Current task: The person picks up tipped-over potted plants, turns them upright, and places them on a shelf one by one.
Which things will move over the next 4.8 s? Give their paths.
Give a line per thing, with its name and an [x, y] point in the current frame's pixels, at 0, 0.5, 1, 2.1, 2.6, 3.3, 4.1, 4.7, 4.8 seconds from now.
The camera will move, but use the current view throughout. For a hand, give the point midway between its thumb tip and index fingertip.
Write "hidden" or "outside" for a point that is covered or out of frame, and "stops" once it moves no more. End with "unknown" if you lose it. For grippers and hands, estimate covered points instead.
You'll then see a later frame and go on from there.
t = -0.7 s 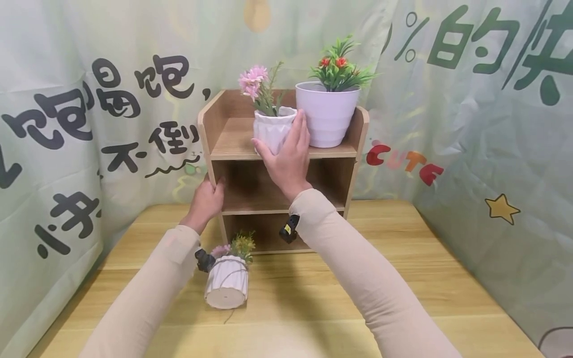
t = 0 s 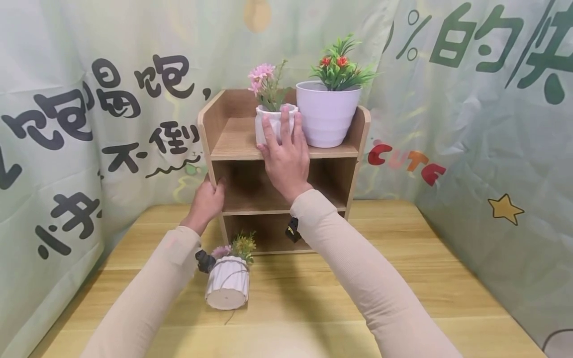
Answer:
left hand: [226, 179] [225, 179] [225, 179] [224, 178] [225, 179] [225, 179] [225, 179] [226, 193] [225, 199]
right hand: [266, 129] [263, 131] [263, 135] [291, 135] [327, 139] [363, 139] [358, 155] stops

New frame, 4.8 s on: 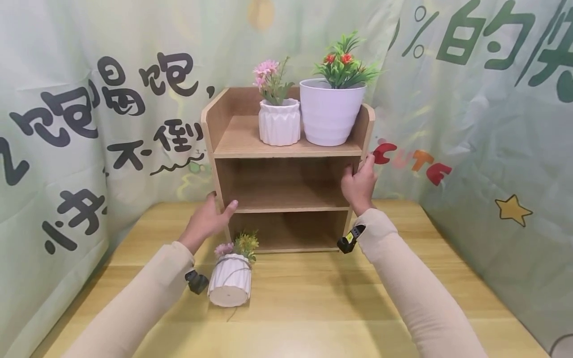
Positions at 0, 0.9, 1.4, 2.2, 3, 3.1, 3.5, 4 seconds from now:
white ribbed pot with pink and yellow flowers: [230, 277] [230, 277] [231, 277] [233, 279] [236, 281] [237, 282] [241, 282] [244, 281]
left hand: [228, 197] [233, 230] [238, 246] [241, 260] [246, 267] [246, 271] [248, 274] [251, 276]

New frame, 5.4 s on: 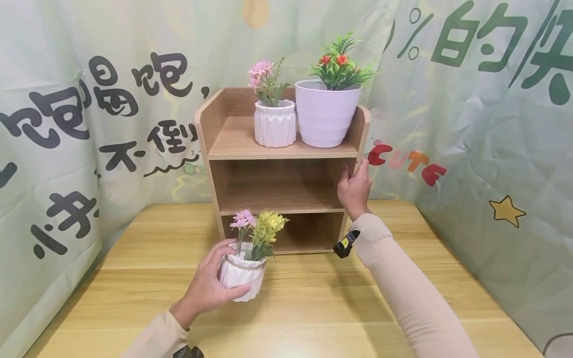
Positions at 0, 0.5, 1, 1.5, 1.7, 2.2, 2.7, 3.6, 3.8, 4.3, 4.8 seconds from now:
white ribbed pot with pink and yellow flowers: [242, 272] [241, 264] [241, 261] [239, 251] [237, 245] [234, 234] [231, 223] [230, 197] [229, 194] [228, 180] [225, 169]
left hand: [247, 273] [245, 266] [245, 262] [244, 252] [240, 246] [237, 233] [235, 222] [232, 195] [232, 191] [230, 177] [227, 164]

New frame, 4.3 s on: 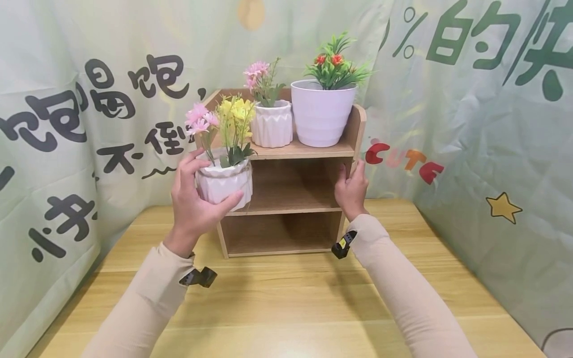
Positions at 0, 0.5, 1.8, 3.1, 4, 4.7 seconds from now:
white ribbed pot with pink and yellow flowers: [225, 181] [222, 170] [227, 146] [229, 133] [229, 127] [230, 125]
left hand: [226, 177] [224, 165] [234, 139] [238, 124] [246, 127] [248, 128]

